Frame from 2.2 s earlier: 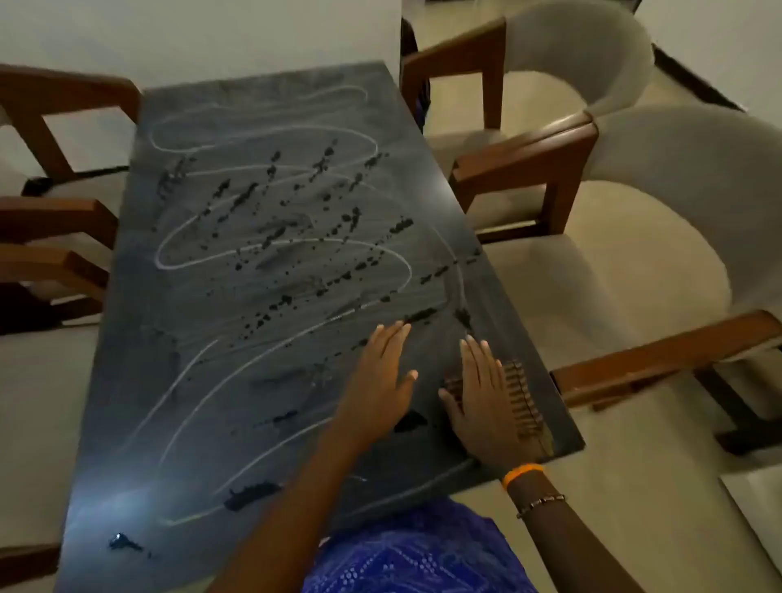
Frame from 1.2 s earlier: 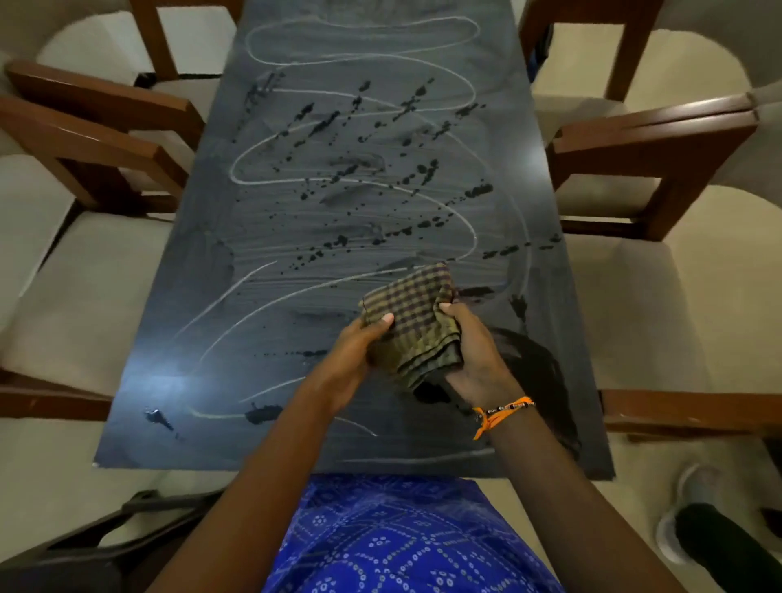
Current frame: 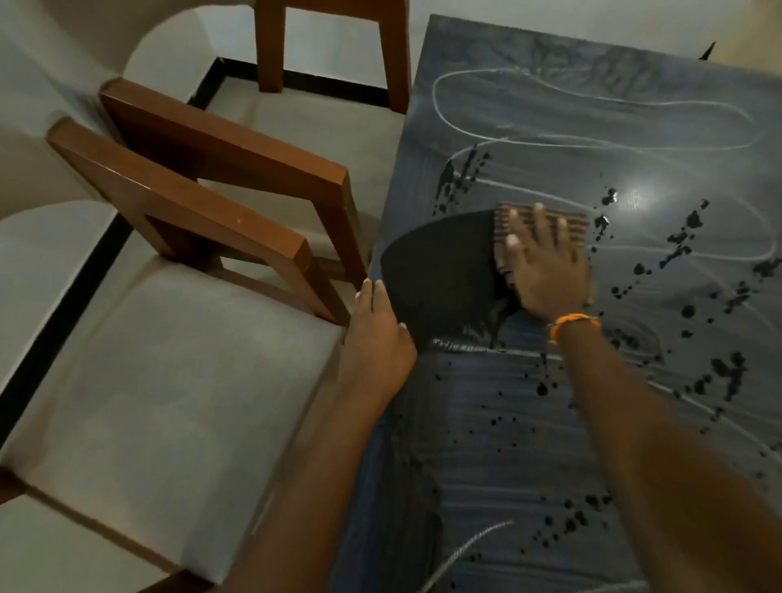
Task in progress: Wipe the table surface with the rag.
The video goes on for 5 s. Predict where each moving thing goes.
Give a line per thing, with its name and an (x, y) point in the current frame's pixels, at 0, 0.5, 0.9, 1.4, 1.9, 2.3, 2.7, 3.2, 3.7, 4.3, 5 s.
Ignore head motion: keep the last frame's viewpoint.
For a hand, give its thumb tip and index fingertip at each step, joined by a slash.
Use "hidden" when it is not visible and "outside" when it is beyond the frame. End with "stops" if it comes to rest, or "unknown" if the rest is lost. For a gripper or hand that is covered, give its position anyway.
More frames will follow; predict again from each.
checkered brown rag: (540, 251) (434, 213) (550, 242) (624, 248) outside (749, 313) outside (730, 344) (405, 253) (424, 322) (435, 351)
left hand: (397, 319)/(373, 272) (365, 311)/(372, 261) (459, 311)/(449, 264) (540, 335)/(541, 289) (655, 398)/(628, 321) (648, 406)/(625, 326) (652, 403)/(627, 324) (635, 371)/(616, 312) (348, 347)/(339, 303) (345, 372)/(350, 332) (362, 394)/(364, 339)
right hand: (513, 245)/(518, 214) (385, 219)/(386, 183) (514, 253)/(518, 217) (585, 234)/(608, 200) outside (705, 307)/(726, 266) outside (675, 333)/(705, 295) (360, 274)/(366, 228) (392, 348)/(392, 296) (392, 375)/(399, 319)

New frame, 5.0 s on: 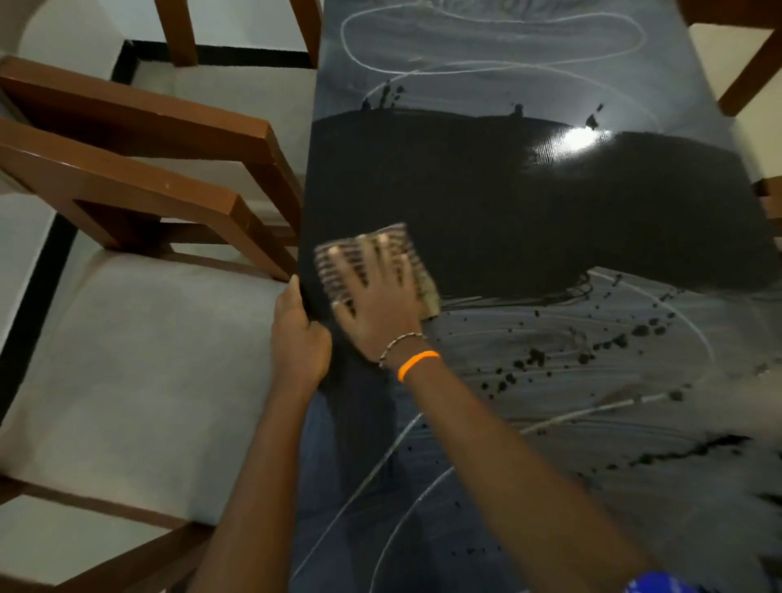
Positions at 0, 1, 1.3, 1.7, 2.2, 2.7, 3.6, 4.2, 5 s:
checkered brown rag: (373, 275) (704, 297) (703, 324) (775, 367) (423, 336) (331, 237) (568, 383) (473, 432) (575, 450)
left hand: (310, 320)/(306, 274) (603, 384)/(590, 319) (605, 386)/(595, 323) (604, 385)/(596, 330) (362, 400)/(345, 346) (260, 426)/(279, 393) (285, 466)/(286, 428) (352, 510)/(360, 460) (566, 516)/(589, 476)
right hand: (337, 302)/(336, 252) (660, 300)/(686, 257) (674, 349)/(669, 298) (718, 364)/(753, 322) (378, 364)/(382, 308) (285, 255)/(284, 215) (509, 372)/(539, 331) (439, 461)/(431, 408) (536, 481)/(527, 426)

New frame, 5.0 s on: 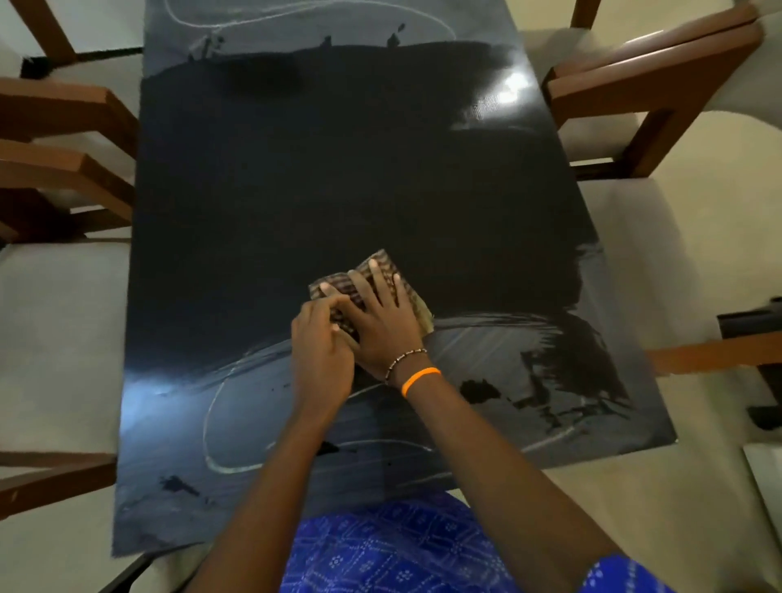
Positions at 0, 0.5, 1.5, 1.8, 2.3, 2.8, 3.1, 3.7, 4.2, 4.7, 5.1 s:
checkered brown rag: (369, 300) (580, 231) (343, 325) (164, 361) (151, 332) (152, 473) (201, 392) (367, 361) (204, 447) (436, 384) (249, 476)
left hand: (330, 332)/(348, 302) (481, 351)/(488, 328) (266, 404)/(271, 360) (97, 455)/(78, 418) (60, 486)/(60, 446) (72, 483)/(71, 451) (137, 467)/(117, 427) (135, 468)/(104, 425) (112, 471)/(79, 424) (145, 464)/(117, 418) (154, 464)/(133, 414)
right hand: (334, 326)/(329, 289) (565, 237)/(582, 204) (302, 345)/(305, 299) (135, 411)/(113, 373) (125, 370)/(102, 329) (94, 539)/(100, 480) (169, 426)/(162, 375) (323, 362)/(353, 320) (170, 489)/(160, 434) (397, 385)/(422, 340) (194, 510)/(204, 448)

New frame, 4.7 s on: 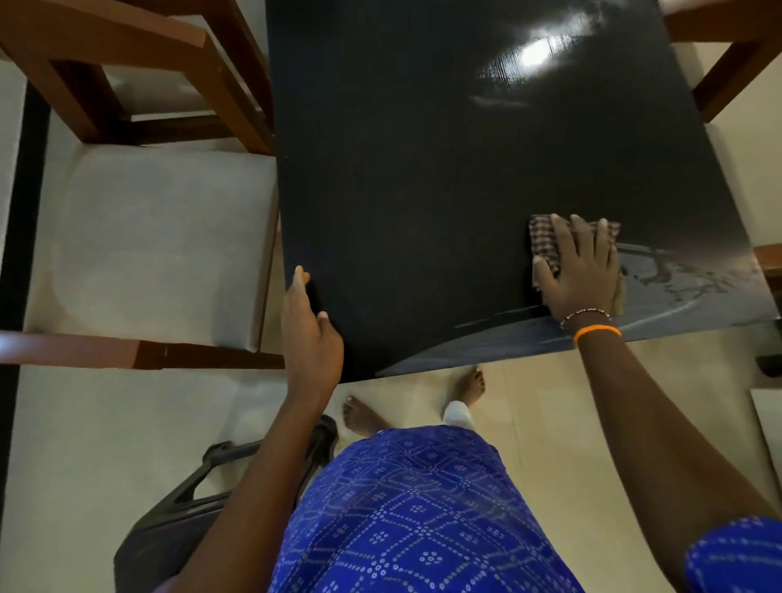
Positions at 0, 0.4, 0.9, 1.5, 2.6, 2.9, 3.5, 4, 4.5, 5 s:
checkered brown rag: (575, 259) (407, 331) (587, 324) (581, 319) (609, 267) (702, 266) (702, 175) (743, 275) (748, 368) (659, 344)
left hand: (320, 310)/(296, 265) (334, 307)/(319, 257) (498, 312)/(501, 265) (559, 305)/(569, 256) (610, 256)/(627, 226) (655, 263)/(664, 239) (675, 272)/(678, 254) (710, 299)/(716, 283) (681, 332)/(686, 314) (545, 369)/(554, 346)
right hand: (540, 259)/(557, 223) (361, 356)/(365, 305) (560, 351)/(559, 305) (541, 332)/(544, 292) (560, 288)/(560, 243) (665, 287)/(664, 242) (687, 179)/(705, 147) (717, 274)/(742, 242) (760, 358)/(767, 340) (667, 336)/(696, 325)

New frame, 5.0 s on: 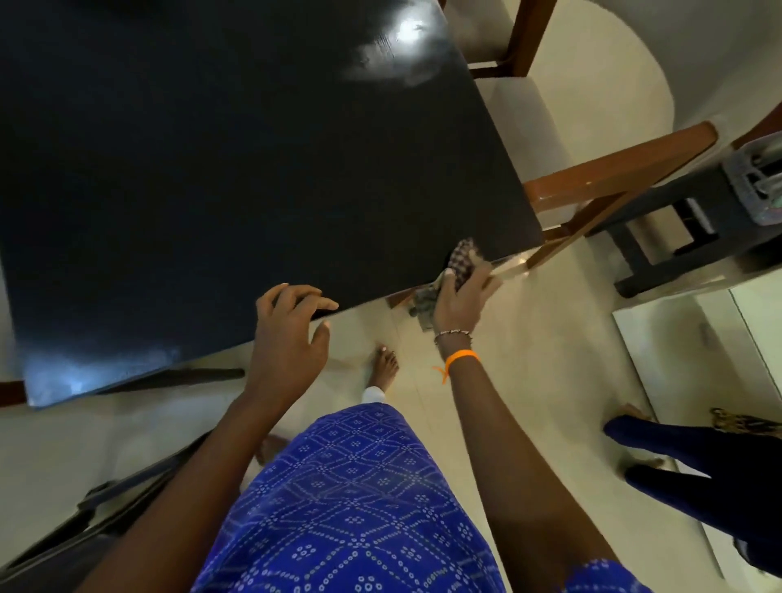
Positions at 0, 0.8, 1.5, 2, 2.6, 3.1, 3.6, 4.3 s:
checkered brown rag: (447, 281) (289, 343) (41, 428) (229, 299) (59, 325) (34, 250) (72, 383) (220, 332)
left hand: (323, 324)/(331, 300) (116, 418)/(113, 378) (14, 475)/outside (22, 448)/(23, 404) (9, 441)/(32, 402) (12, 440)/(30, 404) (20, 452)/(36, 432) (114, 427)/(118, 403)
right hand: (449, 272)/(475, 257) (287, 336)/(315, 311) (30, 430)/(1, 387) (189, 324)/(207, 273) (26, 366)/outside outside (86, 430)/(13, 391) (224, 371)/(183, 327)

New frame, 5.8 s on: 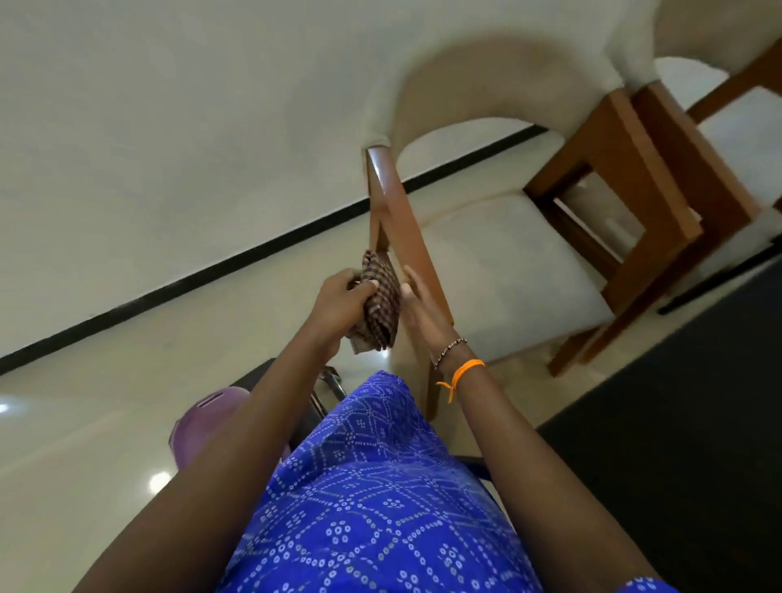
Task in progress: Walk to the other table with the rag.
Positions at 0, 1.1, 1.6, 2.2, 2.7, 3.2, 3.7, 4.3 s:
checkered brown rag: (378, 301) (291, 67) (379, 19) outside outside outside outside outside
left hand: (372, 278)/(377, 274) (263, 60)/(280, 46) outside/(379, 1) outside outside outside outside outside
right hand: (399, 286)/(402, 269) (304, 80)/(309, 72) (392, 24)/(393, 17) outside outside outside outside outside

